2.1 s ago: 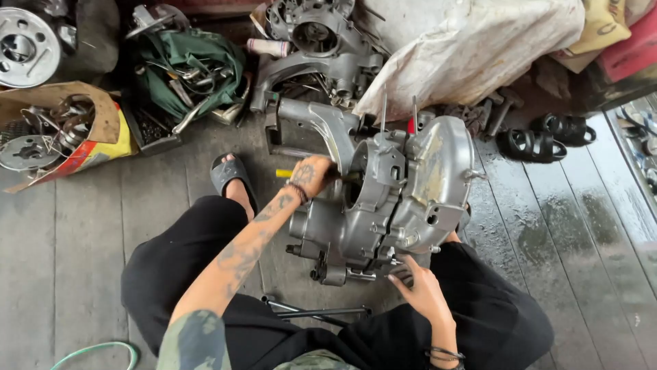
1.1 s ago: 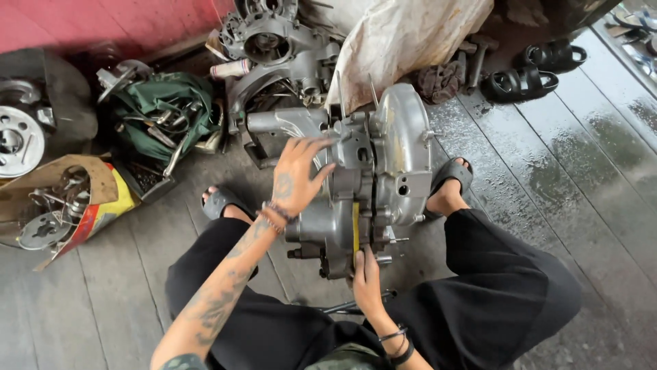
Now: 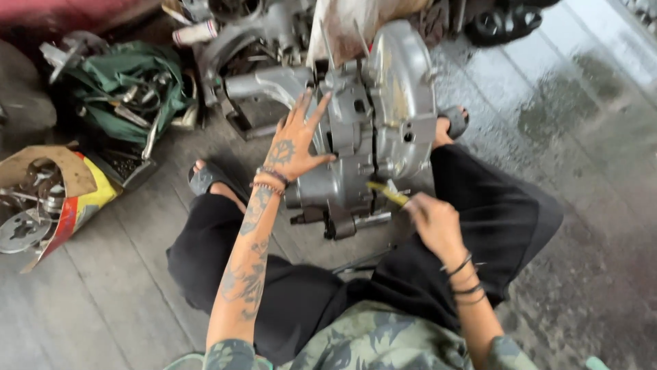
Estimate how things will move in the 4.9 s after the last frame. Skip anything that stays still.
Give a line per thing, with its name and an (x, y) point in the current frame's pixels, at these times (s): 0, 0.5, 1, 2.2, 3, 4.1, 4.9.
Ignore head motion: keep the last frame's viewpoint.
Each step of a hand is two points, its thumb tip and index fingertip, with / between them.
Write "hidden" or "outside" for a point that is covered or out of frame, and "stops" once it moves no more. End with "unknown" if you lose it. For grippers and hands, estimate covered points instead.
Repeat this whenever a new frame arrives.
yellow-handled wire brush: (400, 199) (393, 183) (389, 194) (354, 195) (356, 186) (364, 171) (371, 181)
left hand: (335, 158)/(329, 93) (342, 159)/(330, 95) (341, 160)/(331, 98) (335, 153)/(337, 97) (312, 142)/(338, 96) (325, 147)/(335, 96) (310, 141)/(337, 98)
right hand: (409, 207)/(411, 210) (395, 184)/(406, 186) (393, 193)/(404, 195) (361, 191)/(353, 182) (364, 176)/(350, 178) (364, 175)/(362, 169) (371, 179)/(364, 177)

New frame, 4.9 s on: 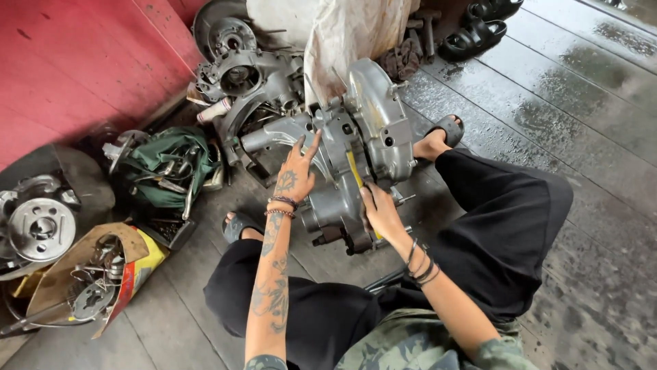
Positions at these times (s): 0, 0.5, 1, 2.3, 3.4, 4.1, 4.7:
yellow-handled wire brush: (364, 193) (358, 178) (351, 174) (305, 138) (308, 154) (280, 159) (289, 126)
left hand: (307, 172)/(320, 131) (306, 171)/(318, 130) (314, 178)/(319, 135) (322, 133)/(330, 129) (325, 142)/(332, 141) (298, 148)/(300, 149) (308, 122)/(306, 115)
right hand: (363, 191)/(359, 192) (357, 173)/(355, 175) (346, 169)/(346, 170) (407, 213)/(403, 194) (410, 223)/(410, 208) stops

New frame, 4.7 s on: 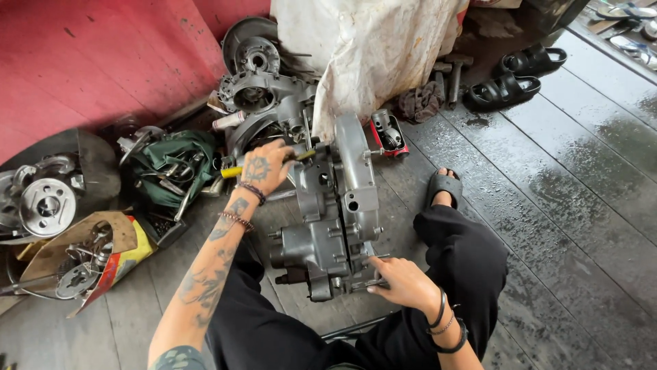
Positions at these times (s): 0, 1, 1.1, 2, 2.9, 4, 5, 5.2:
yellow-handled wire brush: (269, 163) (284, 144) (284, 140) (258, 126) (273, 151) (276, 271) (347, 264) (349, 264)
left hand: (290, 162)/(289, 155) (309, 155)/(311, 149) (305, 153)/(310, 151) (279, 130)/(284, 120) (292, 153)/(293, 145) (289, 253)/(288, 248) (299, 255)/(280, 235) (298, 255)/(279, 234)
right hand: (373, 290)/(374, 265) (374, 292)/(373, 266) (374, 292)/(371, 264) (376, 292)/(378, 269) (376, 295)/(375, 271) (366, 293)/(370, 271) (350, 273)/(356, 266) (359, 274)/(359, 263)

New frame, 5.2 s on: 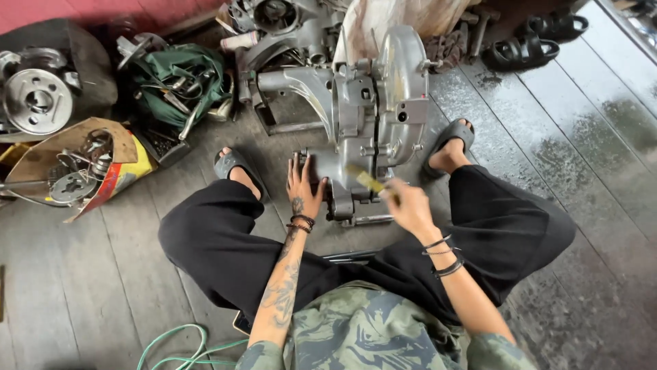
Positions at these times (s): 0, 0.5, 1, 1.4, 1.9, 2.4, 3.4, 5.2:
yellow-handled wire brush: (378, 188) (378, 176) (391, 172) (383, 186) (382, 195) (392, 197) (342, 190) (348, 191)
left hand: (327, 178)/(310, 156) (328, 180)/(311, 156) (328, 179)/(310, 157) (329, 179)/(310, 157) (327, 179)/(309, 157) (327, 179)/(309, 157) (315, 177)/(309, 155) (291, 332)/(280, 327)
right hand: (386, 198)/(387, 189) (384, 188)/(387, 184) (400, 177)/(402, 174) (387, 191)/(395, 195) (386, 202)/(396, 199) (399, 200)/(410, 199) (352, 203)/(340, 189) (360, 199)/(348, 183)

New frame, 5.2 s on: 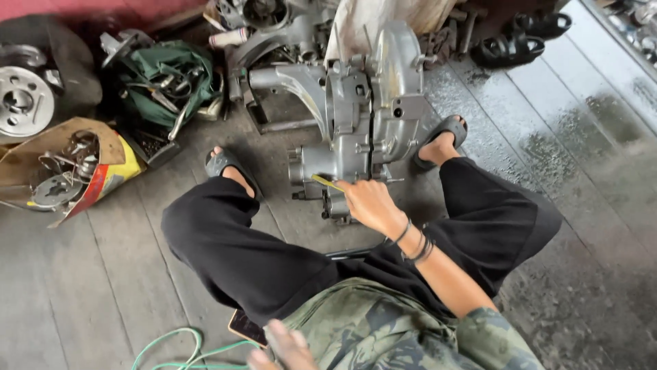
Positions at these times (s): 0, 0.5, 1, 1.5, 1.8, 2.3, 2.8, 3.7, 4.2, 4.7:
yellow-handled wire brush: (342, 189) (382, 197) (344, 193) (318, 178) (315, 185) (316, 182) (318, 190) (292, 176) (303, 183) (288, 186)
left hand: (285, 333)/(273, 328) (338, 226)/(334, 217) (337, 186)/(328, 161) (323, 167)/(324, 161) (319, 171)/(328, 164) (321, 172)/(324, 160) (323, 177)/(322, 169) (308, 168)/(300, 169) (327, 179)/(320, 173) (300, 188)/(300, 177)
right hand: (354, 197)/(342, 182) (391, 205)/(384, 199) (351, 242)/(350, 200) (427, 176)/(429, 168) (402, 182)/(410, 168) (396, 185)/(402, 171) (392, 186)/(399, 173) stops

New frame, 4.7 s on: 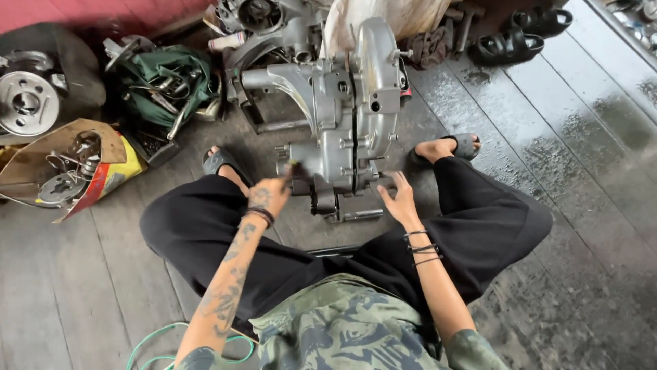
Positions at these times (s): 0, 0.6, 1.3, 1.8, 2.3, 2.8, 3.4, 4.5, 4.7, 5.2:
yellow-handled wire brush: (277, 189) (276, 178) (274, 187) (261, 140) (253, 155) (247, 180) (251, 201) (246, 200) (250, 194) (236, 203)
left hand: (289, 190)/(289, 181) (288, 170)/(283, 162) (280, 185)/(281, 166) (275, 155)/(276, 145) (269, 157)/(267, 154) (267, 185)/(261, 174) (275, 199)/(263, 190) (268, 192)/(255, 186) (272, 191)/(259, 180) (260, 197)/(247, 191)

